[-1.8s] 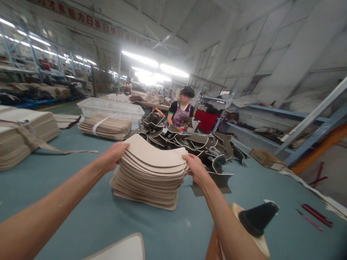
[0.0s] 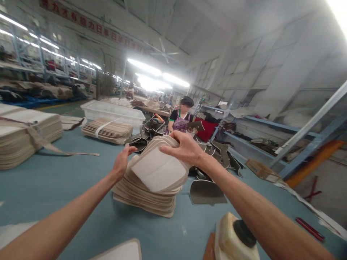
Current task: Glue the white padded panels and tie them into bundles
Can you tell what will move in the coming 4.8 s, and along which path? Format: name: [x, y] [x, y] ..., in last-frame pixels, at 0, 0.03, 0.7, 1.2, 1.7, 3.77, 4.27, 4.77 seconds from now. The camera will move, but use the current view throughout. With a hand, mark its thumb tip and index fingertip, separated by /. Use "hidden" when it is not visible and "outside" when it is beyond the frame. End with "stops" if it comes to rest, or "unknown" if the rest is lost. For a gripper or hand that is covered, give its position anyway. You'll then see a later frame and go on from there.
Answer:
bunch of white padded panels with beige backs: [160, 168] [160, 169] [162, 200] outside outside hidden hidden [132, 253]
right hand: [161, 148]/[169, 145] [161, 149]/[168, 146] [168, 239]/[171, 222] outside outside unknown

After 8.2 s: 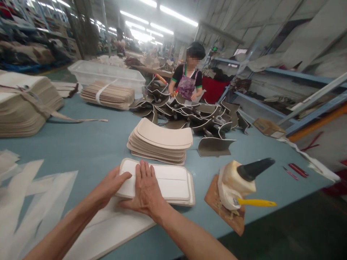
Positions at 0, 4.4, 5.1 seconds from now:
left hand: [133, 174]/[133, 171] [133, 171]/[136, 163] unknown
right hand: [116, 206]/[138, 165] [134, 193]/[139, 168] [173, 178]/[178, 165]

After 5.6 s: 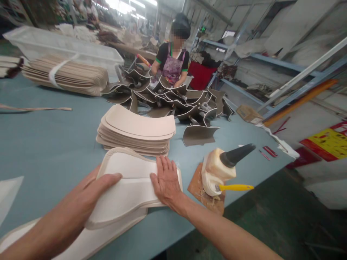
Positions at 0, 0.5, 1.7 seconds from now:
bunch of white padded panels with beige backs: [136, 184] [146, 184] [145, 174]
right hand: [152, 175]/[156, 159] [155, 174]/[157, 158] [124, 192]/[118, 174]

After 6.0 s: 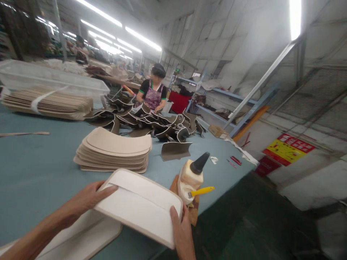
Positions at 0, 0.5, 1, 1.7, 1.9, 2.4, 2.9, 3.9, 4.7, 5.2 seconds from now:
bunch of white padded panels with beige backs: [141, 204] [159, 208] [153, 209] [145, 211] [135, 212] [119, 193] [124, 183] [126, 184] [122, 187] [124, 186]
long flat white panel with beige border: [70, 238] [70, 238] [51, 252] outside outside outside outside outside stops
left hand: [120, 184]/[120, 187] [138, 181]/[140, 184] [96, 200]/[97, 193] unknown
right hand: [176, 205]/[182, 201] [180, 199]/[186, 187] unknown

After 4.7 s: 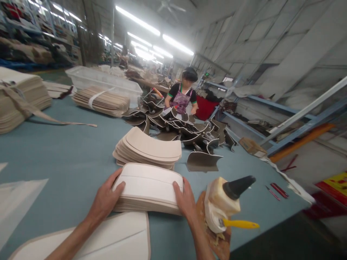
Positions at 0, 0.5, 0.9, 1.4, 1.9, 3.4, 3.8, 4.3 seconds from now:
left hand: [122, 180]/[122, 169] [123, 182]/[124, 171] [125, 184]/[125, 170] [127, 179]/[126, 171] [127, 179]/[128, 168] [129, 179]/[126, 172] [132, 178]/[128, 179] [136, 175]/[130, 180]
right hand: [176, 181]/[181, 176] [153, 150]/[151, 167] [140, 179]/[142, 186] [174, 182]/[184, 176] [169, 212]/[172, 186] [175, 177]/[183, 171] [177, 189]/[184, 190] [184, 184]/[187, 183]

